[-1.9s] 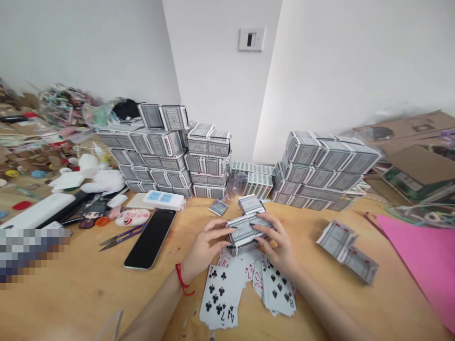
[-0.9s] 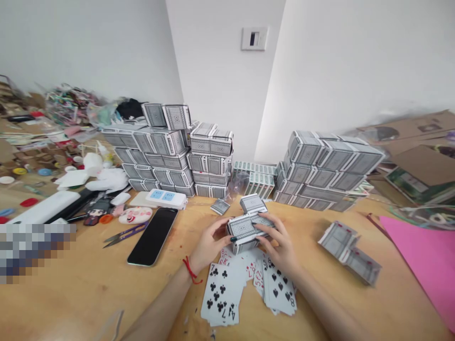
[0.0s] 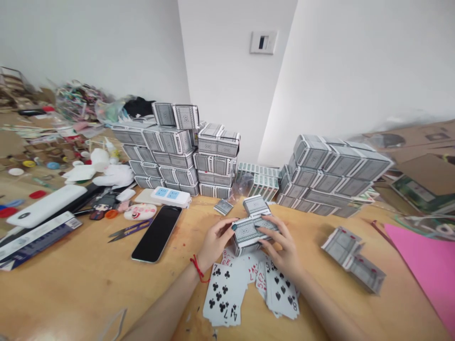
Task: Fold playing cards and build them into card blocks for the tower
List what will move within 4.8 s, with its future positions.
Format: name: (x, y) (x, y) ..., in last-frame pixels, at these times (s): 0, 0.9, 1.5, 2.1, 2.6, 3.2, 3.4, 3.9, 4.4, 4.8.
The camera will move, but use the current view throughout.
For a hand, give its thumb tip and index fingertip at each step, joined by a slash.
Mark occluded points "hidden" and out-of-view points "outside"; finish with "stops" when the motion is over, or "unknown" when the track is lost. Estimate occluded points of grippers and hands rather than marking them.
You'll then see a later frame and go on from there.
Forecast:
left hand: (236, 228)/(240, 222) (242, 242)/(238, 221) (241, 241)/(239, 220) (238, 240)/(241, 225) (244, 252)/(242, 227) (240, 255)/(244, 227) (235, 248)/(245, 230) (233, 235)/(238, 226) (232, 234)/(238, 230) (235, 230)/(238, 228)
right hand: (263, 240)/(258, 231) (263, 240)/(257, 234) (262, 241)/(257, 233) (262, 242)/(256, 234) (262, 244)/(257, 231) (263, 243)/(264, 224) (263, 244)/(265, 225) stops

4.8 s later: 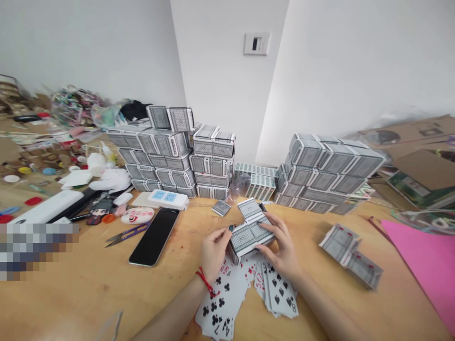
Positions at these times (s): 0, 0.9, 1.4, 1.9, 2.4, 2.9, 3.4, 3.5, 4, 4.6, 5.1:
L-shaped block of folded playing cards: (250, 232) (250, 231) (249, 232) (249, 233) (248, 232) (249, 233) (249, 233) (249, 234) (248, 228) (241, 228) (242, 228)
left hand: (232, 230)/(235, 229) (238, 228)/(243, 227) (239, 228)/(243, 228) (239, 227)/(244, 227) (238, 229)/(243, 229) (238, 229)/(243, 229) (235, 229)/(241, 227) (234, 231)/(242, 227) (243, 249)/(249, 235) (235, 244)/(241, 233) (236, 245)/(241, 235)
right hand: (258, 245)/(259, 227) (257, 246)/(259, 228) (256, 247)/(258, 228) (256, 249)/(258, 228) (263, 243)/(257, 228) (263, 245)/(259, 232) (264, 244)/(265, 244) (264, 244)/(264, 242) (264, 241)/(268, 216) (264, 239)/(259, 227) (261, 242)/(257, 233)

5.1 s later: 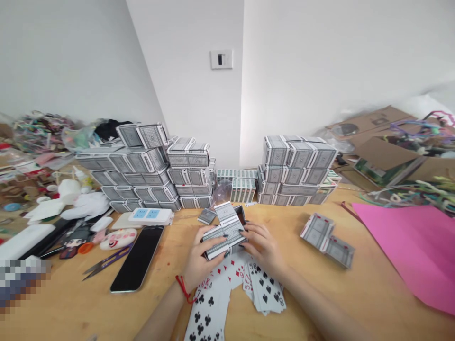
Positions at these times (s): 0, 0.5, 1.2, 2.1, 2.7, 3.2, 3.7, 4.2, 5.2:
left hand: (221, 252)/(226, 241) (218, 258)/(222, 244) (203, 234)/(199, 227) (201, 233)/(191, 221) (234, 259)/(217, 221) (233, 254)/(224, 222) (232, 255)/(222, 222) stops
right hand: (245, 245)/(240, 236) (242, 251)/(251, 216) (239, 259)/(249, 211) (242, 238)/(247, 230) (247, 234)/(254, 238) (237, 240)/(237, 231) (233, 240)/(236, 227) (229, 239)/(236, 229) (228, 243)/(230, 233)

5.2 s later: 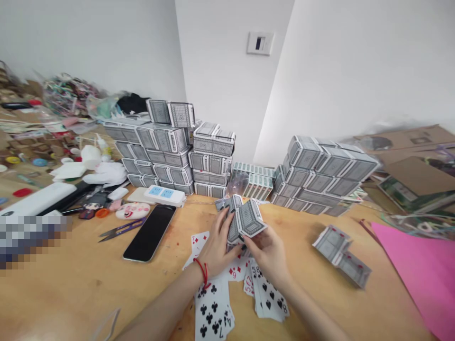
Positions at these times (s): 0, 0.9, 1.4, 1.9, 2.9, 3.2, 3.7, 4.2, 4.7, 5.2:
left hand: (242, 245)/(234, 213) (243, 248)/(244, 222) (242, 246)/(244, 222) (242, 246)/(250, 230) (242, 245)/(247, 229) (241, 244)/(246, 230) (238, 243)/(247, 230) (239, 242)/(246, 230) (238, 245)/(248, 232) (245, 247)/(234, 211)
right hand: (244, 236)/(245, 226) (263, 235)/(259, 236) (267, 238)/(275, 245) (264, 239)/(269, 249) (269, 242)/(270, 248) (267, 244)/(270, 251) stops

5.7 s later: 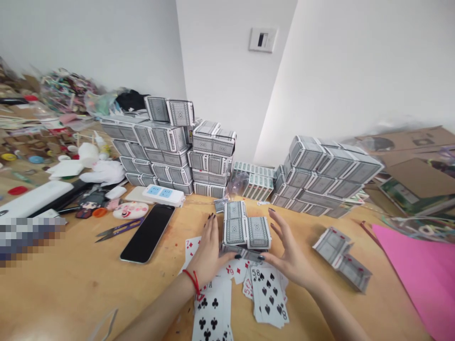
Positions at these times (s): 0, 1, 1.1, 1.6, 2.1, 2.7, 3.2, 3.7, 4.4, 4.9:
left hand: (233, 251)/(217, 217) (234, 248)/(231, 224) (234, 248)/(232, 225) (234, 247)/(232, 227) (237, 251)/(241, 229) (236, 250)/(240, 228) (237, 249)/(240, 229) (236, 248)/(239, 230) (235, 247)/(238, 233) (235, 247)/(238, 234)
right hand: (261, 253)/(273, 215) (255, 248)/(250, 229) (254, 249)/(246, 233) (250, 254)/(244, 236) (254, 253)/(247, 243) (267, 241)/(275, 251) (270, 240)/(274, 250) (268, 242)/(274, 253) (267, 246)/(271, 259) (273, 245)/(274, 251)

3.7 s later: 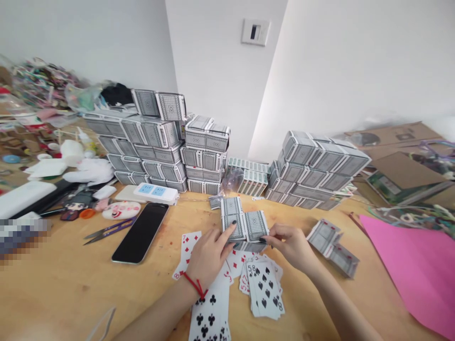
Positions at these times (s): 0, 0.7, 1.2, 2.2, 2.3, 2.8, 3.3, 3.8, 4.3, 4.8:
L-shaped block of folded playing cards: (243, 225) (242, 225) (242, 225) (240, 225) (240, 224) (240, 227) (238, 227) (236, 227) stops
left hand: (232, 244)/(234, 225) (231, 242)/(234, 228) (231, 242)/(234, 229) (228, 241)/(233, 230) (228, 240)/(232, 229) (228, 243)/(243, 234) (234, 245)/(246, 235) (243, 252)/(246, 236) (239, 250)/(253, 242) (245, 248)/(254, 241)
right hand: (263, 236)/(269, 247) (262, 240)/(267, 252) (268, 239)/(270, 245) (264, 239)/(262, 244) (264, 239)/(263, 245) (261, 244)/(260, 248) (260, 246)/(258, 238) (256, 250)/(257, 244) (250, 259)/(254, 259) (248, 259)/(246, 254)

